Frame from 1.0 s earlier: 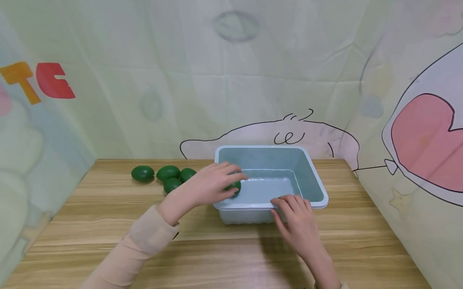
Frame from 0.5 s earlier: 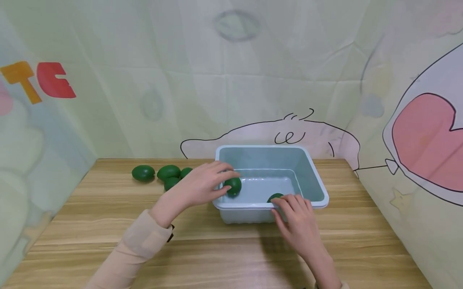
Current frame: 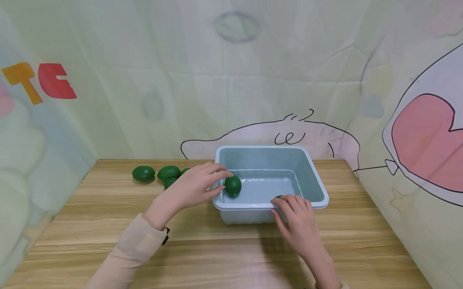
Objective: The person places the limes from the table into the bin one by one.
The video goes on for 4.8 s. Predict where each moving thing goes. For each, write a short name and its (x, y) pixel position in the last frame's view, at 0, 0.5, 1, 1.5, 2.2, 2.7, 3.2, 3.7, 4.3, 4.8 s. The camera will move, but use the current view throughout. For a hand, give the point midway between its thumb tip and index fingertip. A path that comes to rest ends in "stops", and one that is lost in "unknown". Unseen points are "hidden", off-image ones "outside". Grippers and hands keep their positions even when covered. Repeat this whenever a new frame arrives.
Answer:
green lime: (169, 183) (169, 183) (169, 183) (169, 183) (169, 183) (169, 183) (169, 183) (180, 187) stops
left hand: (220, 181) (215, 181) (208, 181) (201, 181) (193, 182) (186, 186) (181, 186) (178, 186) (177, 186) (174, 187)

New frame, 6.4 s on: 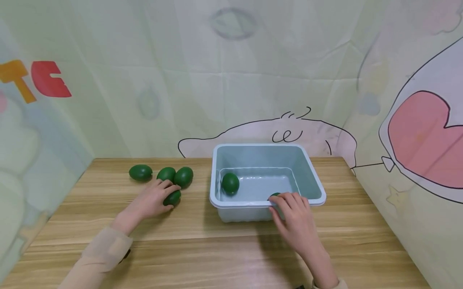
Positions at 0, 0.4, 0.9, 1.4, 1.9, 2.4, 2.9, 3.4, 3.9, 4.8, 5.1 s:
green lime: (172, 197) (172, 198) (174, 199) (176, 201) (176, 202) (176, 201) (177, 199) (178, 198) (178, 195) (182, 191) (184, 190)
left hand: (169, 196) (169, 197) (171, 198) (174, 200) (174, 200) (174, 200) (176, 198) (176, 196) (177, 194) (181, 189) (182, 187)

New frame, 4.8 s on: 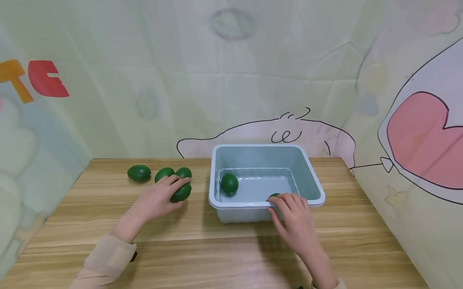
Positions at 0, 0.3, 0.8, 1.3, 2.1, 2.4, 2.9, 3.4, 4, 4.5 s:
green lime: (181, 192) (182, 190) (186, 187) (189, 185) (197, 181) (201, 179) (207, 175) (214, 171) (223, 168) (231, 164)
left hand: (180, 190) (181, 188) (186, 185) (189, 182) (197, 178) (201, 177) (207, 174) (213, 170) (223, 168) (230, 164)

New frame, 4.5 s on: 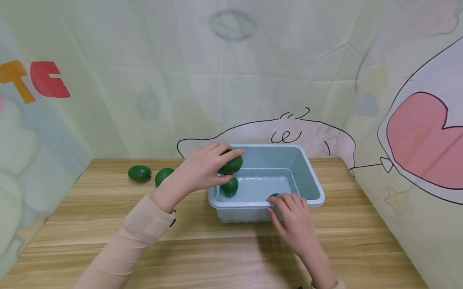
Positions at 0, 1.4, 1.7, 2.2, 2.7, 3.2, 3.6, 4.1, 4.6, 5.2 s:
green lime: (230, 164) (251, 168) (252, 171) (252, 175) (268, 185) stops
left hand: (229, 164) (247, 170) (248, 173) (248, 175) (248, 176) (249, 180) (248, 183) (246, 186) (243, 186) (235, 183)

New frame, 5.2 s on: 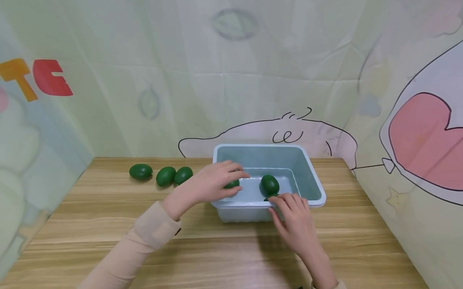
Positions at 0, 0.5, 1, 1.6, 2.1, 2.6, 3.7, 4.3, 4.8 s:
left hand: (236, 183) (228, 180) (219, 176) (206, 176) (197, 175) (192, 172) (186, 167) (185, 170) (184, 172)

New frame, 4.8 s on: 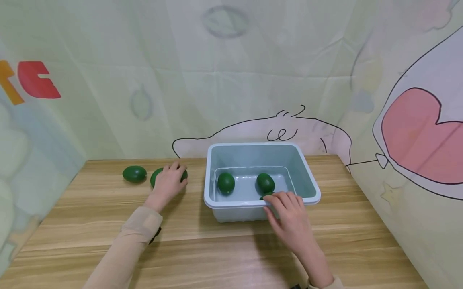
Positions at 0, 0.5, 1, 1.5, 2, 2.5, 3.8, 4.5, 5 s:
green lime: (182, 175) (183, 176) (184, 180) (187, 188) (184, 192) (185, 193) (186, 188) (189, 184) (189, 183)
left hand: (179, 173) (180, 175) (182, 178) (185, 188) (183, 192) (184, 193) (187, 187) (190, 182) (191, 180)

